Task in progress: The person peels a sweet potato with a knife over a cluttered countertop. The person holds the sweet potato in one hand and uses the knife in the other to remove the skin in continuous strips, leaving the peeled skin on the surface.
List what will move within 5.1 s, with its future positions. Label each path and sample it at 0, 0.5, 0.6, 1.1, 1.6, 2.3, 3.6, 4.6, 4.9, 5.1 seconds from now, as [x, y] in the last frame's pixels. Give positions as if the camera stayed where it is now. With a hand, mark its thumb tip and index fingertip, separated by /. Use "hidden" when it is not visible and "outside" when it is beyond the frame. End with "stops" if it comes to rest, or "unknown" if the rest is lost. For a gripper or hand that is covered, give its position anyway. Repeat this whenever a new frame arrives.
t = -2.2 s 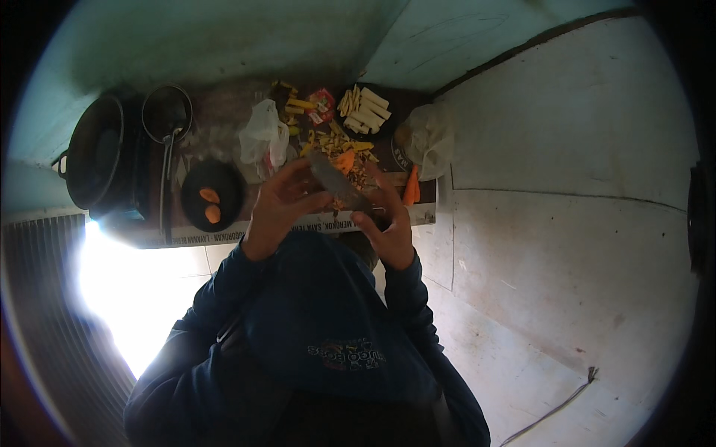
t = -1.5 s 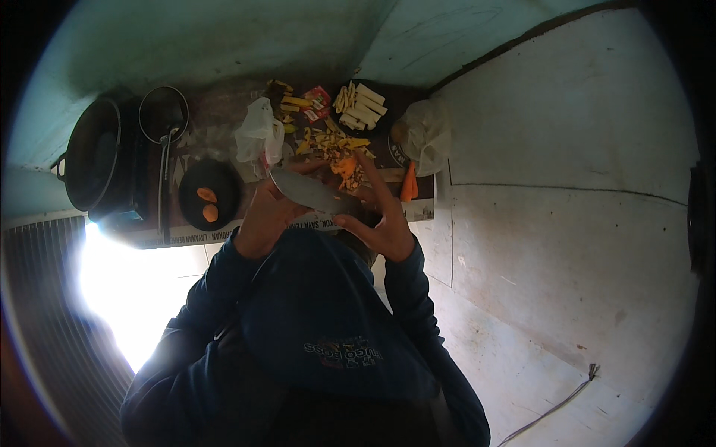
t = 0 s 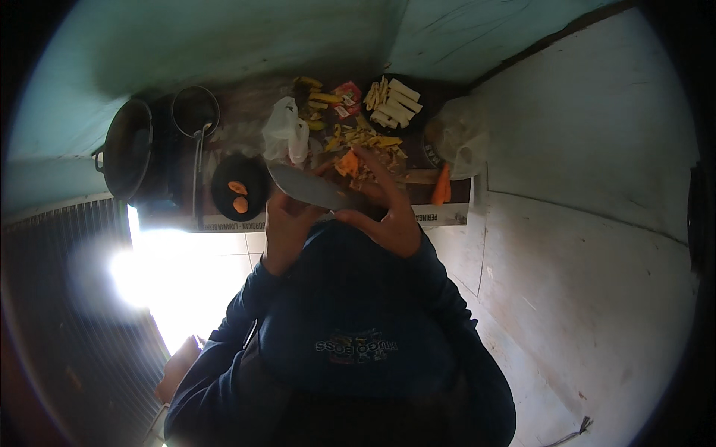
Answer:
large kitchen knife: [321, 193] [324, 205] [324, 202] [380, 150] [366, 177] [370, 189] [313, 196] [317, 194] [327, 195] [319, 205]
partly peeled orange sweet potato: [339, 172] [337, 177] [336, 176] [337, 186] [328, 189] [340, 191] [330, 174] [325, 178] stops
left hand: [326, 200]/[320, 172] [328, 208]/[322, 181] [328, 208]/[318, 181] [332, 215]/[323, 188] [323, 217]/[314, 188] [330, 208]/[323, 181] [317, 204]/[315, 186] stops
right hand: [337, 222]/[358, 149] [349, 229]/[345, 179] [347, 227]/[344, 182] [378, 186]/[383, 156] [375, 209]/[388, 185] [375, 221]/[385, 191] [334, 222]/[352, 154] [335, 223]/[345, 164] [345, 226]/[353, 165] [343, 234]/[357, 161]

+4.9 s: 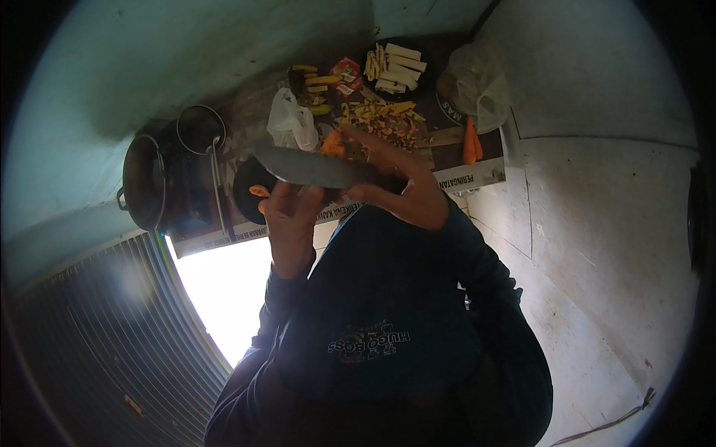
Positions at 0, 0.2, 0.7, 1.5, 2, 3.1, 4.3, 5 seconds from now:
large kitchen knife: [324, 172] [317, 185] [314, 194] [311, 192] [308, 192] [302, 191] [303, 190] [334, 171]
partly peeled orange sweet potato: [328, 152] [330, 159] [332, 164] [332, 165] [330, 166] [325, 170] [319, 170] [330, 200]
left hand: [318, 187]/[319, 168] [322, 191]/[319, 172] [328, 195]/[316, 166] [325, 197]/[315, 169] [322, 200]/[313, 175] [315, 202]/[314, 189] [314, 210]/[305, 185] [323, 211]/[318, 182]
right hand: [352, 202]/[347, 132] [351, 211]/[349, 126] [348, 218]/[345, 129] [346, 214]/[341, 133] [341, 215]/[337, 136] [331, 211]/[329, 144] [334, 214]/[329, 150] [361, 202]/[357, 151]

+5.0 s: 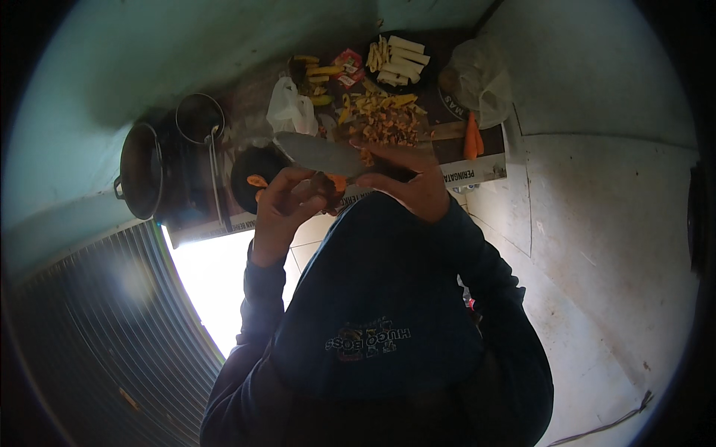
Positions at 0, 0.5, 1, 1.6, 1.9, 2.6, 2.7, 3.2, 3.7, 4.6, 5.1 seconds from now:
large kitchen knife: [333, 158] [362, 148] [355, 159] [318, 187] [318, 183] [320, 200] [321, 201] [321, 186] [345, 162] [382, 148] [384, 145]
partly peeled orange sweet potato: [328, 188] [323, 171] [311, 168] [333, 165] [335, 164] [338, 178] [338, 180] [341, 171] [336, 192] [334, 167] [342, 165]
left hand: [321, 200]/[317, 170] [315, 191]/[311, 165] [316, 191]/[304, 160] [330, 202]/[319, 168] [330, 201]/[318, 166] [335, 212]/[321, 174] [334, 212]/[320, 176] [334, 209]/[323, 184] [334, 215]/[322, 177] [333, 192]/[321, 161] [338, 188]/[328, 157]
right hand: [360, 191]/[358, 139] [385, 180]/[388, 146] [376, 190]/[377, 151] [350, 211]/[353, 131] [351, 215]/[350, 138] [356, 228]/[351, 150] [357, 228]/[352, 153] [349, 214]/[352, 145] [368, 193]/[369, 148] [402, 183]/[407, 144] [402, 177]/[410, 137]

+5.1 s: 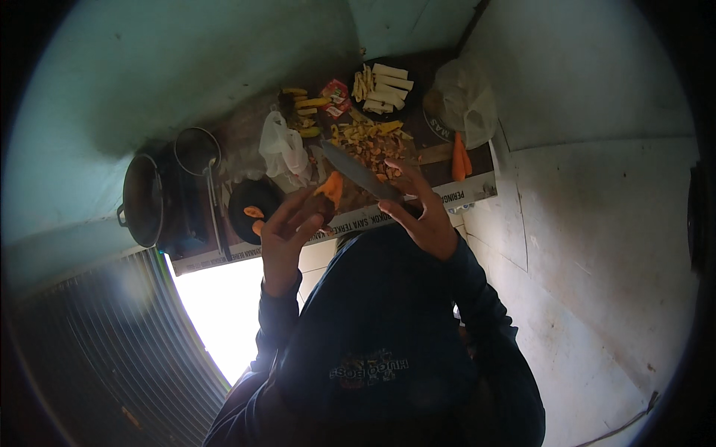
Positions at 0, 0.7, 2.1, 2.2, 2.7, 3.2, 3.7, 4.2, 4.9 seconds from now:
large kitchen knife: [362, 177] [355, 170] [326, 207] [316, 212] [312, 213] [307, 215] [306, 212] [318, 218] [306, 218]
left hand: [321, 219]/[312, 190] [320, 213]/[312, 182] [321, 226]/[317, 199] [324, 233]/[319, 208] [324, 227]/[313, 200] [318, 227]/[309, 200] [318, 232]/[304, 204] [315, 236]/[308, 210] [308, 222]/[312, 204]
right hand: [381, 206]/[388, 166] [375, 207]/[382, 163] [350, 227]/[357, 168] [344, 238]/[350, 171] [338, 240]/[340, 171] [336, 235]/[336, 172] [332, 238]/[330, 171] [351, 237]/[343, 185] [337, 239]/[334, 171]

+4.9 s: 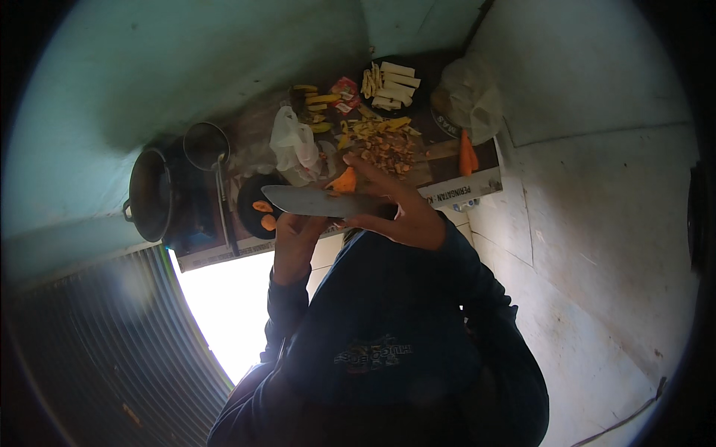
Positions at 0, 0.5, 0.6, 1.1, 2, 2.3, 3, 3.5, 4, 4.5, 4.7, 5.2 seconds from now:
large kitchen knife: [323, 203] [324, 204] [326, 203] [341, 200] [318, 180] [299, 181] [299, 172] [313, 168] [304, 168] [289, 168] [291, 174] [303, 176]
partly peeled orange sweet potato: [338, 188] [339, 188] [341, 187] [351, 187] [328, 183] [312, 189] [302, 179] [317, 177] [309, 172] [291, 181] [294, 186] [304, 186]
left hand: [323, 209]/[326, 193] [331, 218]/[325, 195] [334, 220]/[327, 194] [336, 221]/[334, 199] [304, 198]/[322, 191] [286, 193]/[307, 186] [274, 184]/[298, 172] [308, 186]/[317, 174] [304, 196]/[294, 166] [305, 200]/[290, 170] [305, 203]/[294, 172] [306, 206]/[299, 176]
right hand: [353, 224]/[351, 158] [351, 227]/[349, 165] [352, 228]/[351, 165] [370, 223]/[368, 175] [347, 207]/[343, 157] [329, 205]/[323, 158] [318, 198]/[319, 156] [338, 194]/[336, 147] [325, 200]/[328, 153] [309, 199]/[309, 153] [311, 199]/[316, 148] [325, 205]/[325, 160]

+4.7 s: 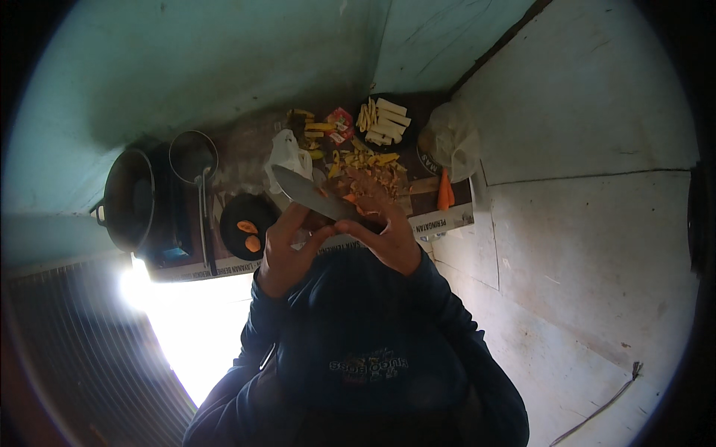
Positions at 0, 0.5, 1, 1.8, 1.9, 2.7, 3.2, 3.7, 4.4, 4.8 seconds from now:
large kitchen knife: [320, 201] [330, 204] [352, 198] [370, 196] [371, 194] [361, 211] [349, 213] [347, 213] [376, 195] [381, 191]
partly peeled orange sweet potato: [318, 212] [324, 213] [318, 210] [321, 199] [322, 199] [342, 216] [355, 210] [350, 211] [339, 206] [346, 206]
left hand: [326, 229]/[318, 199] [326, 232]/[318, 203] [319, 223]/[310, 192] [318, 214]/[313, 185] [319, 215]/[314, 185] [342, 231]/[331, 195] [348, 234]/[337, 203] [342, 234]/[329, 206] [335, 225]/[323, 192] [331, 213]/[331, 194]
right hand: [340, 226]/[346, 180] [350, 232]/[353, 191] [371, 227]/[378, 195] [384, 224]/[395, 185] [382, 228]/[387, 187] [376, 238]/[383, 191] [363, 240]/[372, 192] [363, 239]/[370, 196] [385, 222]/[391, 193] [389, 224]/[394, 195]

